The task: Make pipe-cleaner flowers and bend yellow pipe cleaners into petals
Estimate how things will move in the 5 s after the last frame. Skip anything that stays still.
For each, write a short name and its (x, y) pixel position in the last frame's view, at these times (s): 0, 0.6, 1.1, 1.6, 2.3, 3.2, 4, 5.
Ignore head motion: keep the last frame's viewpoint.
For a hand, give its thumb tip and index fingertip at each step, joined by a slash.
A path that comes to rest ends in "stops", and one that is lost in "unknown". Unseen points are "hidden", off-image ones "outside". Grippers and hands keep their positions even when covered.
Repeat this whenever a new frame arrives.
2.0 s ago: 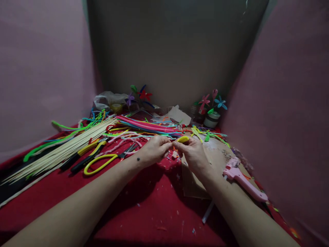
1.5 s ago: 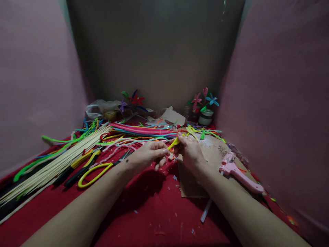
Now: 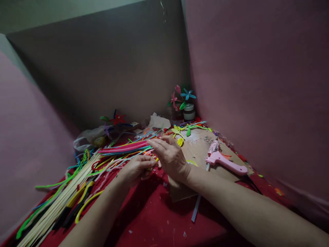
small yellow pipe-cleaner petal: (157, 160) (173, 144) stops
yellow pipe cleaner: hidden hidden hidden hidden hidden (140, 148) (70, 144) (133, 157)
yellow pipe cleaner: hidden hidden hidden hidden hidden (130, 153) outside (92, 171)
left hand: (157, 164)/(153, 170) (169, 143)/(166, 149) (132, 144)/(134, 143) (129, 151)/(133, 149) (132, 152)/(134, 151) (131, 153)/(132, 154) (79, 142)/(87, 143) (125, 143)/(123, 148)
right hand: (155, 153)/(147, 144) (144, 178)/(140, 176) (146, 182)/(142, 184) (147, 181)/(142, 183) (148, 180)/(142, 182) (144, 151)/(141, 150) (143, 154)/(144, 156) (132, 156)/(133, 156)

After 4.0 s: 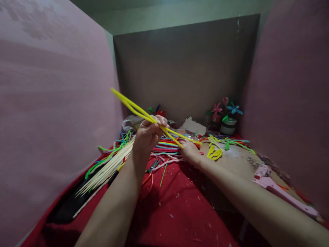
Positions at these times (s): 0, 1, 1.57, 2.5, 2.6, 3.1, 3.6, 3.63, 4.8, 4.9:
yellow pipe cleaner: (153, 121) (184, 148) (190, 149) (195, 154) (195, 154) (187, 137) stops
yellow pipe cleaner: (150, 120) (174, 147) (177, 146) stops
left hand: (161, 122)/(161, 124) (178, 134)/(174, 138) (195, 154)/(198, 148) (198, 149)/(194, 153) (201, 152)/(197, 154) (197, 144)/(193, 148) (198, 146)/(196, 151) (198, 146)/(196, 151) (199, 143)/(196, 149) (200, 143)/(197, 148)
right hand: (180, 150)/(179, 152) (183, 147)/(184, 148) (199, 145)/(200, 148) (193, 154)/(191, 162) (194, 157)/(189, 162) (196, 153)/(193, 156) (196, 151)/(194, 157) (196, 151)/(195, 156) stops

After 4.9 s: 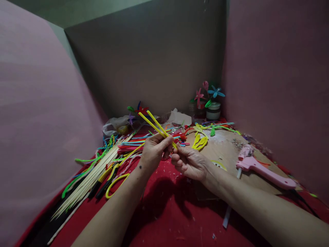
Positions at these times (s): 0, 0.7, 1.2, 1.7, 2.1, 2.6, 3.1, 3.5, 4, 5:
yellow pipe cleaner: (162, 132) (161, 131) (162, 135) (167, 139) (169, 139) (173, 142) (169, 150) (174, 145) (173, 141) (174, 157)
left hand: (174, 138)/(173, 144) (177, 139)/(170, 148) (170, 135)/(162, 142) (176, 141)/(169, 146) (178, 142)/(174, 148) (175, 148)/(177, 151) (171, 152)/(168, 155) (175, 147)/(175, 143) (175, 149)/(173, 154) (173, 151)/(169, 155)

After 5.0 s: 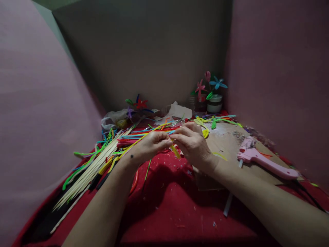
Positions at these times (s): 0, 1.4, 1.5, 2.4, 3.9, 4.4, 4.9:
yellow pipe cleaner: (174, 149) (179, 141) (179, 141) (180, 144) (179, 146) (179, 146) (182, 150)
left hand: (173, 142)/(169, 147) (178, 137)/(174, 140) (178, 136)/(174, 139) (178, 138)/(175, 140) (178, 139)/(174, 141) (178, 139)/(175, 141) (178, 144)/(178, 146)
right hand: (174, 139)/(170, 139) (177, 139)/(180, 144) (177, 140)/(179, 145) (178, 142)/(179, 146) (178, 146)/(181, 148) stops

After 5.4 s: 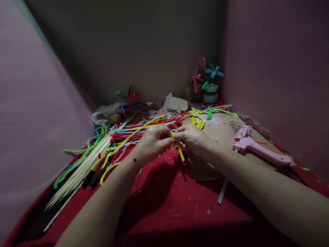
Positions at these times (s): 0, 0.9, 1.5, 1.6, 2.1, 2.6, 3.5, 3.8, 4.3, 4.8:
yellow pipe cleaner: (176, 142) (176, 130) (177, 129) (177, 128) (172, 125) (170, 123) (169, 125) stops
left hand: (175, 141)/(173, 144) (176, 145)/(176, 142) (176, 133)/(175, 135) (177, 132)/(175, 136) (172, 129)/(168, 131) (170, 133)/(169, 134) (172, 134)/(170, 132) (173, 134)/(171, 131) (174, 135)/(175, 132) (175, 135)/(173, 136)
right hand: (172, 140)/(177, 140) (176, 128)/(180, 129) (176, 127)/(180, 129) (176, 126)/(180, 129) (169, 136)/(173, 138) (173, 123)/(178, 125) (170, 132)/(171, 138) (173, 127)/(173, 137) (172, 127)/(174, 134) (171, 130)/(172, 132)

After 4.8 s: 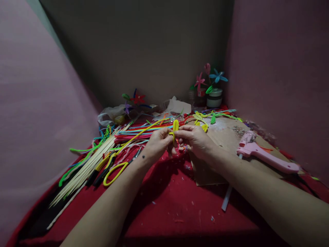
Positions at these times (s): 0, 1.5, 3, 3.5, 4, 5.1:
yellow pipe cleaner: (175, 128) (172, 135) (173, 136) (179, 129) (180, 129) (180, 132)
left hand: (179, 138)/(177, 139) (174, 135)/(172, 134) (172, 129)/(169, 137) (174, 134)/(171, 140) (182, 140)/(181, 144) (179, 139)/(179, 141)
right hand: (175, 133)/(176, 135) (174, 143)/(175, 146) (171, 139)/(174, 142) (175, 133)/(181, 135) (176, 133)/(180, 131) (175, 134)/(179, 136)

